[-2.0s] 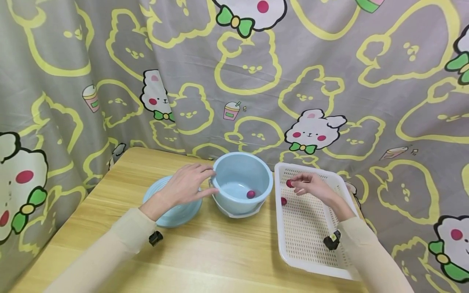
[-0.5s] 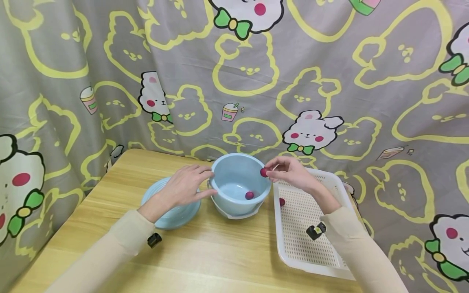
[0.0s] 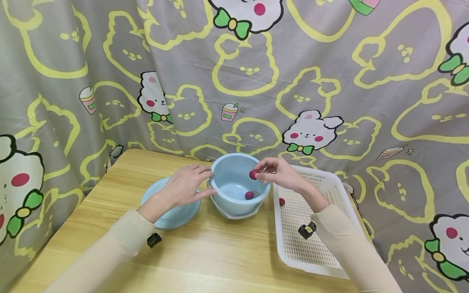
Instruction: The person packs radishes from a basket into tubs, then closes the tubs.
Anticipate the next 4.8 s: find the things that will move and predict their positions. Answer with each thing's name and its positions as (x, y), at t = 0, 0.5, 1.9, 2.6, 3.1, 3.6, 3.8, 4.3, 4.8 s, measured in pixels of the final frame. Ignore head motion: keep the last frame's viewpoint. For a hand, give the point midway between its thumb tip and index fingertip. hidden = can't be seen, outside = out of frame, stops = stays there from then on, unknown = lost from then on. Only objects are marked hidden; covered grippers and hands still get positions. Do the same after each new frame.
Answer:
right hand: (256, 175) (247, 179) (237, 182) (251, 176) (270, 177) (284, 177) (287, 178) (291, 182) (291, 188)

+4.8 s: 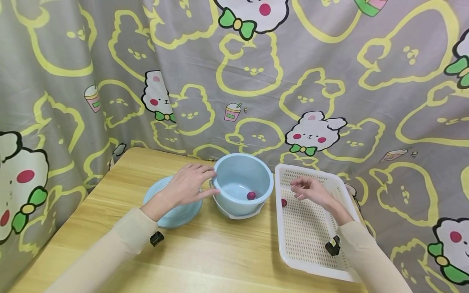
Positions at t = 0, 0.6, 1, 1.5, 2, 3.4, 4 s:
right hand: (293, 188) (293, 192) (291, 194) (287, 198) (285, 199) (283, 205) (288, 205)

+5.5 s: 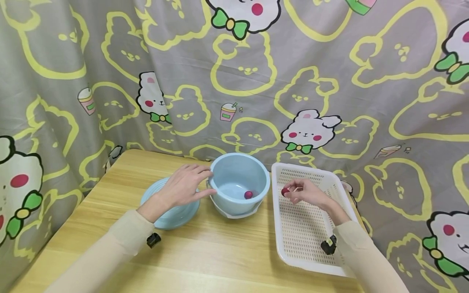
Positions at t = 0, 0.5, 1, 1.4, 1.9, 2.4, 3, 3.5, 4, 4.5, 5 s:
small red radish: (285, 192) (282, 187) (277, 179) (270, 174) (260, 170) (249, 173) (240, 177) (241, 187) stops
right hand: (288, 195) (283, 189) (277, 181) (270, 176) (260, 172) (249, 175) (240, 179) (239, 179) (239, 179) (240, 180) (231, 202)

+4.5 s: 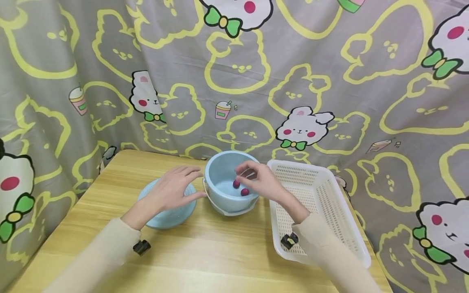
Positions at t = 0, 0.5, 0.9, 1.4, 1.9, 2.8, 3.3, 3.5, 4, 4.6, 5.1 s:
left hand: (204, 186) (188, 193) (168, 199) (148, 205) (142, 211) stops
right hand: (236, 177) (227, 199) (207, 217) (187, 224) (179, 225) (183, 216) (180, 214) (179, 214) (176, 212) stops

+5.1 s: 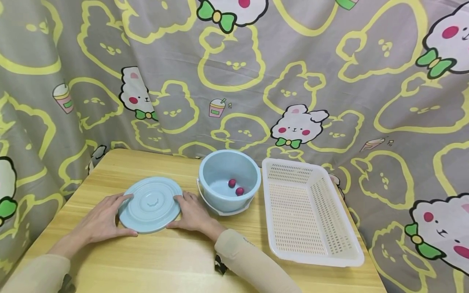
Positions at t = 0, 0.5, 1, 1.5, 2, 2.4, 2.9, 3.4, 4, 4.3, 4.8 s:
round light blue lid: (151, 204) (149, 204) (142, 205) (135, 201) (130, 197) (140, 196) (167, 189) (195, 183) (220, 179) (227, 175) (230, 172)
left hand: (132, 215) (129, 215) (121, 219) (112, 218) (103, 217) (112, 215) (141, 207) (173, 197) (199, 189) (208, 184) (213, 180)
right hand: (169, 212) (168, 212) (163, 215) (159, 214) (157, 211) (166, 212) (192, 209) (219, 202) (241, 195) (247, 191) (251, 187)

